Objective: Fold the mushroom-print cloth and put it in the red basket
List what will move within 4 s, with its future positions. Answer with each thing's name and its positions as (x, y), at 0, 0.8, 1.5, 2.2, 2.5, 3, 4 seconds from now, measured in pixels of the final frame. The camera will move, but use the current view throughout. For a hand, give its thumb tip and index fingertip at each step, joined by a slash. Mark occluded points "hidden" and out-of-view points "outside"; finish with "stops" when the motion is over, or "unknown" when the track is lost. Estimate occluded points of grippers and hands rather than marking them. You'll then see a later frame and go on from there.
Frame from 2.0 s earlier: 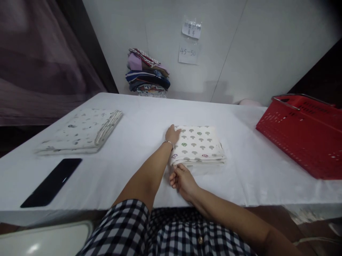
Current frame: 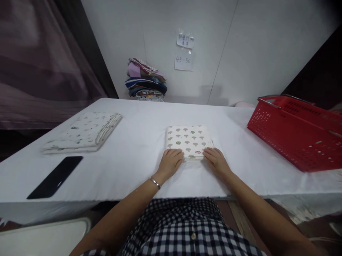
left hand: (183, 159)/(185, 156) (182, 158)/(184, 156) (181, 159)/(184, 157) (179, 158)/(183, 153) (171, 151)/(173, 145) stops
right hand: (207, 158)/(202, 154) (207, 157)/(203, 157) (206, 160)/(201, 156) (195, 143)/(195, 138) (209, 133)/(205, 133) (206, 136)/(207, 137) (209, 135)/(208, 137)

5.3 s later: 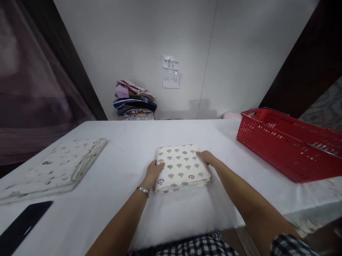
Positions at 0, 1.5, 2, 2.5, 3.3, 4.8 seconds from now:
white mushroom-print cloth: (182, 167) (181, 169) (190, 169) (191, 170) (179, 166) (316, 102)
left hand: (165, 163)/(163, 161) (169, 186)/(170, 181) (174, 178)/(174, 178) (179, 173)/(176, 174) (186, 169)/(179, 164) unknown
right hand: (197, 153)/(199, 158) (190, 154)/(193, 153) (201, 158)/(203, 162) (200, 157)/(200, 159) (187, 172)/(188, 164) (322, 111)/(336, 95)

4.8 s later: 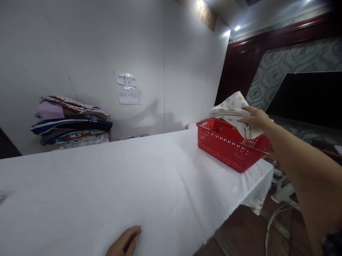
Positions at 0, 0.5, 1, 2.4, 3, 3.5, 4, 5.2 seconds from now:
white mushroom-print cloth: (235, 114) (231, 124) hidden hidden hidden hidden hidden hidden
white cloth with small leaf print: (2, 196) (2, 196) (2, 196) outside outside (6, 244) (116, 221) (131, 208)
right hand: (239, 120)/(243, 109) (236, 129)/(240, 118) (221, 132)/(220, 130) unknown

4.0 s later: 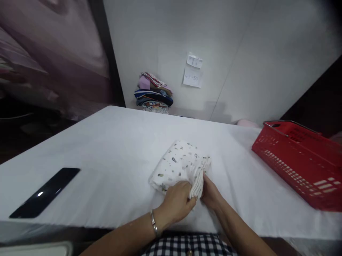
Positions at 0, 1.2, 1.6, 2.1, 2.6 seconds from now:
white cloth with small leaf print: (180, 167) (186, 165) (188, 166) (190, 166) (187, 173)
left hand: (195, 197)/(193, 197) (131, 159)/(129, 157) (148, 159)/(147, 156) (151, 162)/(152, 158) (168, 173)/(169, 170)
right hand: (200, 171)/(192, 172) (223, 169)/(221, 166) (223, 165)/(223, 166) (221, 157)/(222, 159) (189, 221)/(185, 221)

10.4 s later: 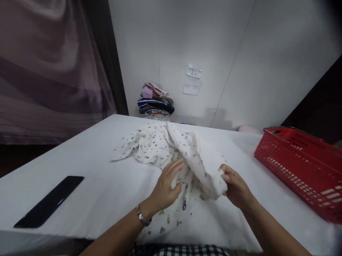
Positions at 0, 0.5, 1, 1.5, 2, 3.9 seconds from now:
white cloth with small leaf print: (176, 155) (183, 173) (195, 178) (185, 174) (191, 179) (173, 169)
left hand: (181, 183)/(186, 167) (172, 183)/(174, 183) (171, 175)/(169, 179) (172, 202)/(172, 205) (154, 181)/(155, 174) unknown
right hand: (221, 176)/(221, 179) (318, 189)/(314, 198) (243, 162)/(240, 161) (209, 214)/(210, 222) (246, 190)/(240, 187) (228, 169)/(229, 176)

